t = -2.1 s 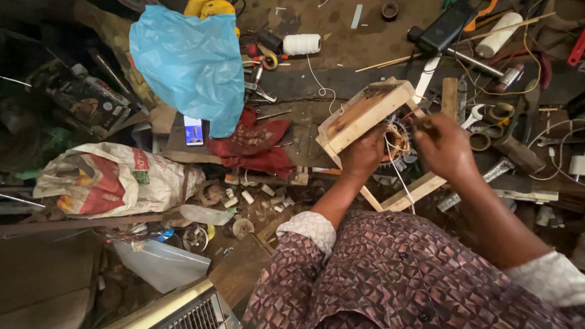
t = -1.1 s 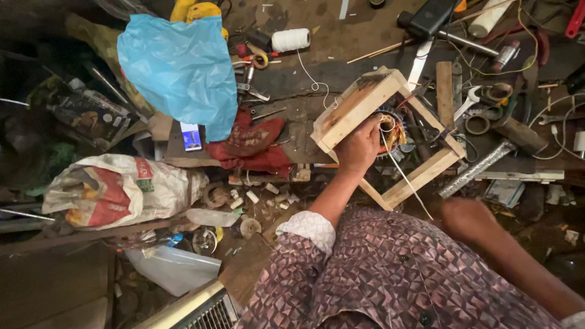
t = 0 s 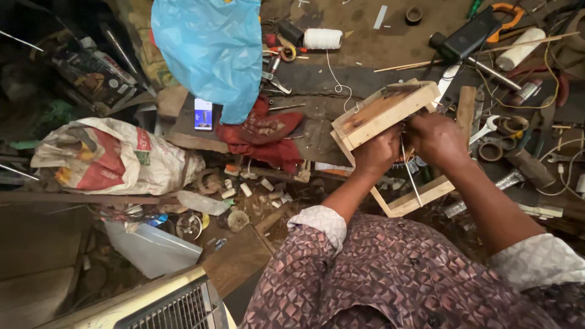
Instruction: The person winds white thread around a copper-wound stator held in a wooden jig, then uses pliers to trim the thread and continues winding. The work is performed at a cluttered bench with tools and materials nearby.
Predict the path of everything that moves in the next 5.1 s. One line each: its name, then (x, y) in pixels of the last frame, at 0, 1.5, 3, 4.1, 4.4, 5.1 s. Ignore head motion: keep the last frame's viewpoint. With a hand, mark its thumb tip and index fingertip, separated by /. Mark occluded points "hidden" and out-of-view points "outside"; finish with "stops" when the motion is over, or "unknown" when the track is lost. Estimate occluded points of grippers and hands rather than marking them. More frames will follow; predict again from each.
copper-wound stator: (402, 146) (404, 146) (392, 140) (393, 147) (394, 141) (394, 136)
length of white thread: (410, 178) (406, 177) (384, 159) (398, 183) stops
left hand: (399, 133)/(401, 123) (393, 136)/(400, 126) (379, 134)/(374, 130) (382, 138)/(388, 122) (391, 142)/(384, 126) (387, 137)/(385, 129)
right hand: (408, 132)/(415, 128) (405, 122)/(413, 110) (377, 171)/(381, 165) (396, 131)/(400, 122) (396, 143)/(401, 139) (392, 148)/(396, 154)

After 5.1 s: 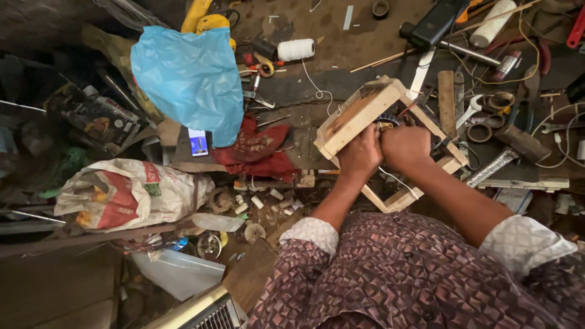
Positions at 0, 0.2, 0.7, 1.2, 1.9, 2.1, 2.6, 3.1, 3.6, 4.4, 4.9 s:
copper-wound stator: (385, 131) (385, 132) (395, 140) (396, 144) (395, 138) (395, 135) (385, 132) (377, 137) stops
length of white thread: (397, 180) (396, 179) (420, 162) (395, 155) (419, 172) (388, 140) (390, 178) (383, 179) (387, 189) (388, 180) (392, 177)
left hand: (376, 133)/(373, 125) (377, 133)/(373, 118) (383, 136)/(380, 126) (385, 142)/(384, 131) (387, 132)/(386, 126) (386, 128)/(389, 125) (377, 128)/(376, 131) (373, 132)/(372, 136) (373, 141)/(368, 142) (369, 143)/(373, 134) (379, 141)/(383, 144)
right hand: (386, 142)/(392, 147) (384, 143)/(391, 146) (416, 112)/(406, 119) (414, 154)/(412, 169) (409, 127)/(405, 141) (386, 167)/(388, 165) (387, 154)/(387, 151) (380, 133)/(377, 127) (386, 138)/(391, 134) (384, 144)/(383, 138) (386, 141)/(384, 136)

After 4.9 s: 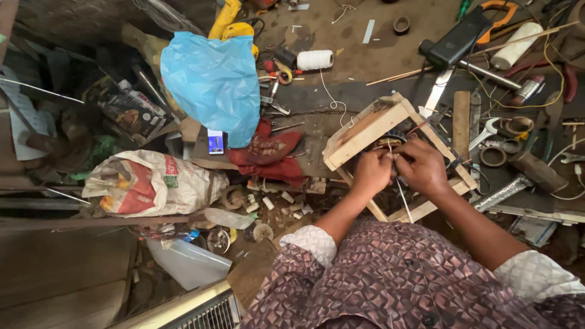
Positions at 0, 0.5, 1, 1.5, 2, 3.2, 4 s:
copper-wound stator: (390, 148) (390, 147) (387, 149) (391, 153) (388, 155) (383, 158) (389, 156)
length of white thread: (401, 192) (402, 195) (397, 196) (402, 196) (397, 196) (397, 203) (416, 191)
left hand: (391, 155)/(395, 158) (389, 154)/(380, 148) (381, 153)/(378, 155) (387, 150)/(387, 145) (379, 152)/(377, 143) (381, 169)/(377, 166) (384, 153)/(383, 142)
right hand: (397, 156)/(396, 151) (396, 157)/(394, 152) (392, 160)/(392, 153) (397, 145)/(396, 139) (395, 151)/(396, 145) (392, 133)/(393, 121) (398, 144)/(403, 139)

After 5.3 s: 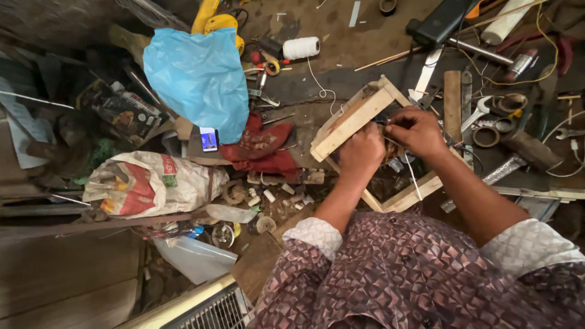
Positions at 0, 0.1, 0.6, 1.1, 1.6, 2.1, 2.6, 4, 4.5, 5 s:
copper-wound stator: (388, 142) (388, 140) (393, 139) (392, 143) (392, 144) (400, 144) (406, 146) (395, 143) (396, 143) (383, 146)
length of white thread: (412, 175) (413, 175) (413, 175) (415, 177) (417, 178) (418, 178) (426, 179) (409, 165) (407, 167) (408, 174)
left hand: (378, 132)/(372, 130) (384, 128)/(375, 130) (388, 129)/(376, 132) (382, 133)/(373, 119) (378, 135)/(375, 131) (388, 133)/(384, 132) (398, 137)/(391, 120) (393, 133)/(389, 130) (393, 127)/(390, 127) (374, 144)/(373, 129)
right hand: (389, 129)/(393, 123) (390, 129)/(393, 123) (393, 129)/(394, 123) (395, 131)/(396, 124) (395, 130)/(397, 123) (399, 130)/(400, 124) (404, 124)/(405, 116) (399, 132)/(399, 123) (393, 139)/(395, 130) (391, 140)/(389, 131)

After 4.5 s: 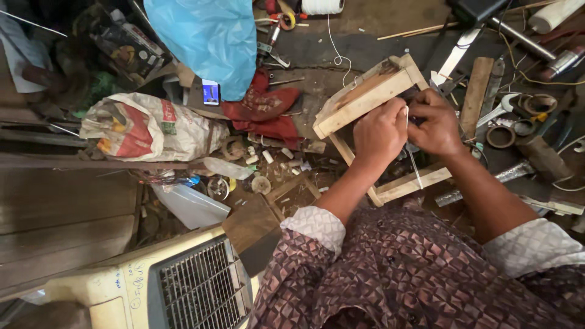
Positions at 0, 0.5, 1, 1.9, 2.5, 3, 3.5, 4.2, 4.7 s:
copper-wound stator: (405, 126) (390, 127) (386, 122) (388, 124) (389, 125) (389, 124) (389, 125) (396, 128) (398, 129)
length of white thread: (410, 154) (410, 160) (412, 161) (412, 163) (415, 138) (413, 148) (419, 158) (421, 161) (423, 166)
left hand: (405, 109)/(402, 108) (382, 124)/(384, 108) (403, 129)/(392, 133) (407, 113)/(411, 105) (389, 114)/(386, 111) (390, 120)/(389, 115) (386, 122)/(382, 112) (388, 116)/(384, 118) (392, 117)/(384, 102)
right hand: (402, 122)/(406, 112) (400, 121)/(401, 112) (405, 118)/(406, 111) (397, 118)/(397, 106) (393, 114)/(393, 109) (412, 123)/(409, 112) (400, 113)/(400, 107) stops

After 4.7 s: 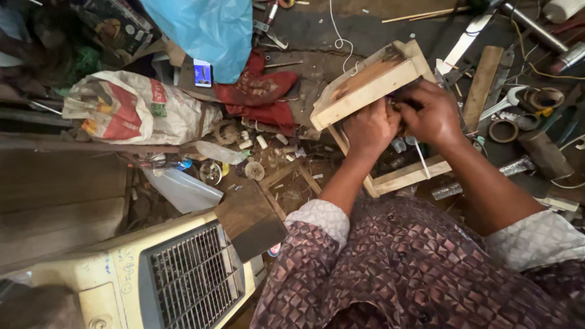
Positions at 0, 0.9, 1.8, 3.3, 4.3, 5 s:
wooden frame jig: (384, 103) (391, 101) (397, 98) (402, 100) (400, 100) (398, 101)
copper-wound stator: (398, 119) (407, 121) (413, 119) (417, 123) (419, 117) (413, 116)
length of white thread: (421, 157) (425, 152) (432, 150) (435, 152) (431, 146) (433, 158)
left hand: (392, 106)/(385, 90) (397, 108)/(388, 92) (398, 107)/(400, 96) (402, 107)/(400, 92) (411, 105)/(405, 95) (404, 103)/(397, 97)
right hand: (400, 105)/(400, 96) (405, 103)/(404, 92) (410, 98)/(415, 80) (424, 103)/(426, 92) (427, 86)/(428, 78) (410, 105)/(413, 94)

